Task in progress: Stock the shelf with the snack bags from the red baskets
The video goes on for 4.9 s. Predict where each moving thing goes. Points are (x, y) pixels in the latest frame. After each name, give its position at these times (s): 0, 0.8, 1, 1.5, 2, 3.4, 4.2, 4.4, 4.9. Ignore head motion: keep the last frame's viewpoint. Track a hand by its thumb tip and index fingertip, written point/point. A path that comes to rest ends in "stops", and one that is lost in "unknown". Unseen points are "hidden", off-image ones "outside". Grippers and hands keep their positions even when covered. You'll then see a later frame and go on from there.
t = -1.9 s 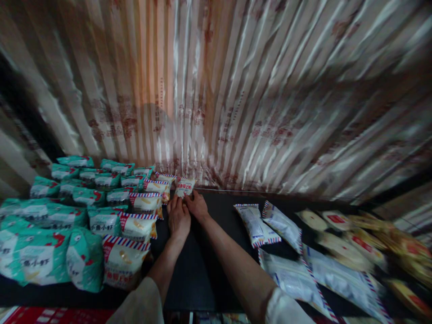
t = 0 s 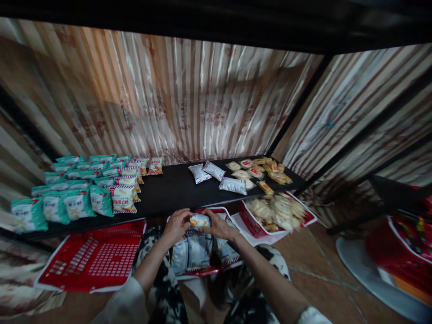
white snack bag with striped edges: (199, 221) (194, 233) (191, 244) (180, 251) (194, 229) (172, 206) (155, 166) stops
left hand: (187, 225)/(194, 217) (188, 215)/(186, 218) (188, 218)/(187, 221) (182, 213)/(184, 220) (182, 222)/(186, 222) (167, 198)/(170, 187) (153, 188)/(153, 178) stops
right hand: (202, 230)/(201, 217) (207, 226)/(203, 233) (203, 238)/(197, 241) (189, 259)/(184, 245) (195, 237)/(197, 235) (175, 213)/(175, 207) (156, 172)/(159, 172) stops

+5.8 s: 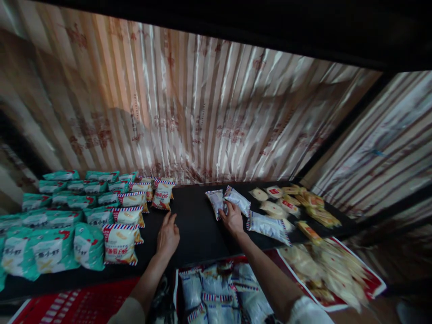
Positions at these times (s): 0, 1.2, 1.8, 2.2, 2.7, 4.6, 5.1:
white snack bag with striped edges: (218, 203) (219, 274) (218, 296) (214, 295) (197, 277) (159, 204) (157, 203)
left hand: (173, 226)/(176, 214) (210, 309)/(216, 269) outside/(217, 286) (214, 310)/(207, 277) (190, 263)/(189, 264) (157, 229)/(157, 211) (158, 229)/(157, 212)
right hand: (221, 209)/(223, 203) (230, 293)/(223, 277) (237, 323)/(231, 293) (236, 321)/(225, 294) (208, 289)/(204, 286) (172, 196)/(176, 191) (172, 187)/(166, 189)

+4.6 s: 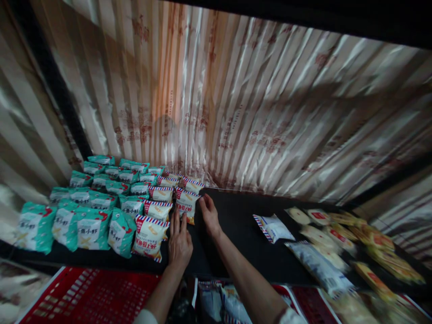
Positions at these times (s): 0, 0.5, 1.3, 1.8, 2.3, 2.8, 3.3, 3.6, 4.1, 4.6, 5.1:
left hand: (184, 232)/(186, 212) (185, 232)/(185, 213) (185, 233)/(187, 216) (227, 305)/(236, 301) outside outside outside outside outside/(226, 320) outside/(216, 301) outside/(209, 294)
right hand: (202, 199)/(204, 195) (202, 190)/(194, 190) (217, 207)/(208, 205) outside outside outside outside outside outside outside outside

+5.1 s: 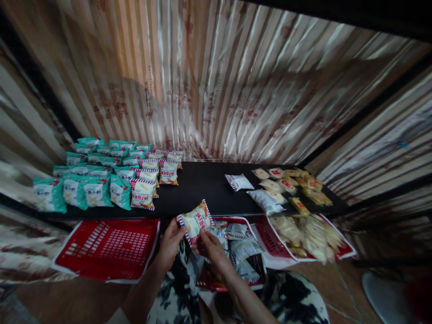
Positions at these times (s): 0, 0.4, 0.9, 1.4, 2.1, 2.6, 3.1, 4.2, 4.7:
white snack bag with striped edges: (196, 222) (185, 219) (183, 195) (171, 179) stops
white snack bag with striped edges: hidden hidden hidden hidden hidden hidden (201, 238) (213, 254) (220, 254)
left hand: (188, 224)/(186, 216) (178, 214)/(181, 203) (172, 204)/(175, 193) (172, 206)/(172, 194) (169, 200)/(167, 186) (170, 202)/(167, 188) (196, 238)/(200, 230) (205, 237)/(205, 232) (213, 236)/(209, 239)
right hand: (201, 228)/(197, 239) (197, 222)/(196, 204) (188, 202)/(189, 199) (172, 185)/(175, 184) (171, 186)/(174, 187) (169, 189)/(173, 185) (202, 222)/(200, 219) (229, 260)/(221, 247) (231, 276)/(228, 252)

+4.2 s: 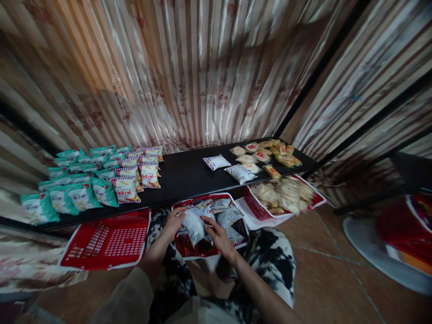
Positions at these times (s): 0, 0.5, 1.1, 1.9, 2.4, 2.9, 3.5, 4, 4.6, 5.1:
white snack bag with striped edges: (194, 225) (196, 222) (201, 214) (171, 209) (159, 203) (153, 183) (149, 183) stops
left hand: (186, 213)/(187, 209) (189, 210)/(188, 213) (188, 210)/(187, 214) (164, 204)/(162, 196) (152, 197)/(154, 193) (150, 207)/(148, 197) (148, 206)/(146, 194) (150, 205)/(147, 193) (152, 206)/(150, 195) (181, 222)/(184, 214)
right hand: (205, 226)/(201, 218) (205, 235)/(203, 218) (212, 215)/(207, 219) (186, 209)/(190, 203) (160, 206)/(161, 199) (154, 187)/(158, 180) (151, 187)/(155, 178) (151, 185)/(156, 176) (154, 184)/(158, 178) (198, 203)/(198, 201)

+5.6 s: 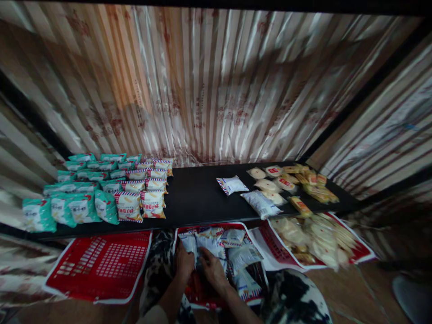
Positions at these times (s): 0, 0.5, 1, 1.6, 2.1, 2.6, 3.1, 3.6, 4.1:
white snack bag with striped edges: (189, 246) (190, 247) (196, 254) (213, 280) (229, 302) (221, 248) (204, 202) (190, 171) (183, 165)
left hand: (190, 253)/(189, 240) (188, 252)/(187, 242) (192, 260)/(192, 251) (198, 262)/(198, 246) (211, 291)/(206, 271) (207, 265)/(200, 257) (195, 214)/(192, 213) (188, 189)/(188, 180) (185, 177)/(184, 172)
right hand: (201, 256)/(198, 248) (197, 252)/(197, 248) (198, 261)/(200, 250) (221, 287)/(213, 277) (252, 287)/(235, 282) (226, 273)/(217, 250) (206, 209)/(209, 203) (191, 174)/(194, 172) (184, 169)/(189, 166)

